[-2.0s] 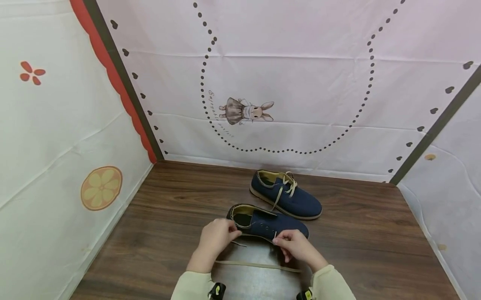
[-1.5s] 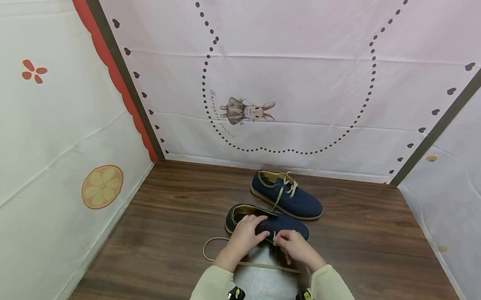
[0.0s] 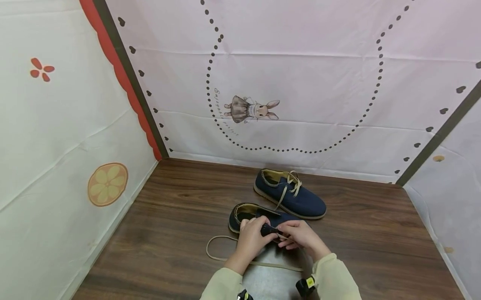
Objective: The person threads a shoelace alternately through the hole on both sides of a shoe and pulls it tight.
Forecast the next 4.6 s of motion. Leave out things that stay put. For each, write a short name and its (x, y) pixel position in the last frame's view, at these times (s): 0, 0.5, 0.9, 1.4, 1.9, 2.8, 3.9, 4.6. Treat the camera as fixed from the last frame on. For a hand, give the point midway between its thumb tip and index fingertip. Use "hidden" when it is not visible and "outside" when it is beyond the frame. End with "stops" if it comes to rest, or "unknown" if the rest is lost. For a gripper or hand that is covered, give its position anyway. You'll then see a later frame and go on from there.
tan shoelace: (262, 264) (268, 264) (271, 265) (273, 246) (277, 237) (256, 255) (275, 238) (275, 237)
left hand: (264, 229) (264, 230) (264, 230) (263, 230) (263, 230) (260, 221) (261, 205) (261, 206)
right hand: (267, 226) (278, 215) (297, 202) (322, 196) (343, 194) (253, 230) (272, 221) (270, 216)

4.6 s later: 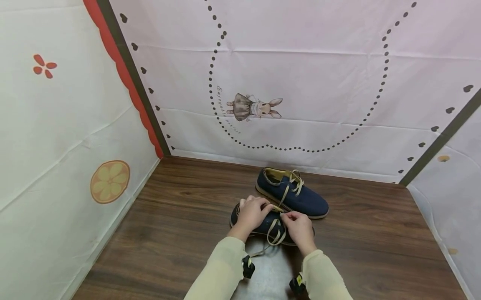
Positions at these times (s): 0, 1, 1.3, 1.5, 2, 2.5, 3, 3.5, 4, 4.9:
tan shoelace: (277, 236) (279, 235) (278, 232) (278, 229) (279, 223) (279, 219) (279, 218) (280, 216) (279, 218) (278, 220)
left hand: (263, 205) (264, 208) (264, 208) (264, 208) (264, 208) (264, 208) (264, 208) (264, 209) (264, 208) (262, 219)
right hand: (271, 215) (271, 209) (276, 204) (281, 199) (293, 183) (304, 174) (318, 172) (330, 170) (301, 179) (278, 191)

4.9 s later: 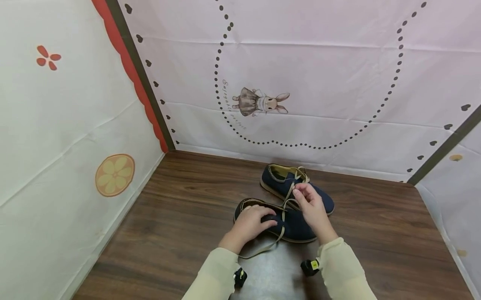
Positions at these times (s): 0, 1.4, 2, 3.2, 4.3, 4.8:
tan shoelace: (283, 217) (284, 218) (283, 230) (280, 238) (281, 233) (282, 231)
left hand: (267, 216) (262, 204) (263, 218) stops
right hand: (283, 188) (277, 182) (272, 215) (268, 221) (267, 220) (271, 206)

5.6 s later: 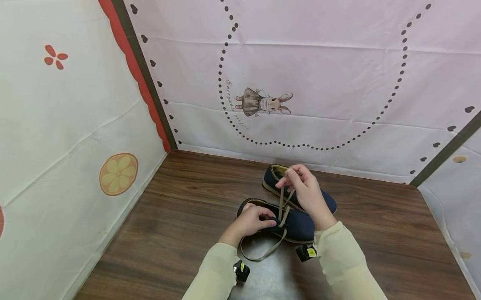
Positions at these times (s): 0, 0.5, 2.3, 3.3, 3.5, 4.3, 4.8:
tan shoelace: (283, 222) (283, 221) (285, 219) (284, 222) (283, 222) (290, 209) (290, 218)
left hand: (265, 220) (266, 221) (239, 207) (242, 240) (254, 236) (265, 203) (266, 201)
right hand: (277, 171) (277, 167) (231, 218) (250, 249) (255, 230) (290, 156) (274, 183)

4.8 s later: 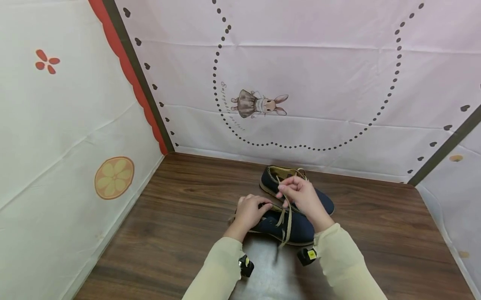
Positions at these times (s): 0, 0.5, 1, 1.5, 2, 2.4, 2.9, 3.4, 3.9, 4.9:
left hand: (263, 203) (263, 204) (263, 206) (262, 205) (261, 211) (263, 213) (261, 212) (252, 199) (236, 190) (210, 184)
right hand: (270, 184) (270, 197) (271, 202) (269, 204) (268, 206) (269, 206) (273, 202) (275, 218) (267, 220) (267, 219)

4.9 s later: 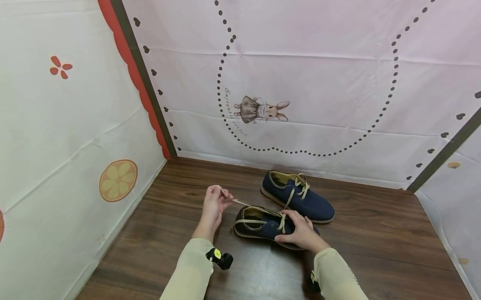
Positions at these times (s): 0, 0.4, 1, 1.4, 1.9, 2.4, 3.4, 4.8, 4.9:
left hand: (213, 186) (228, 191) (238, 197) (254, 206) (254, 209) (260, 223) stops

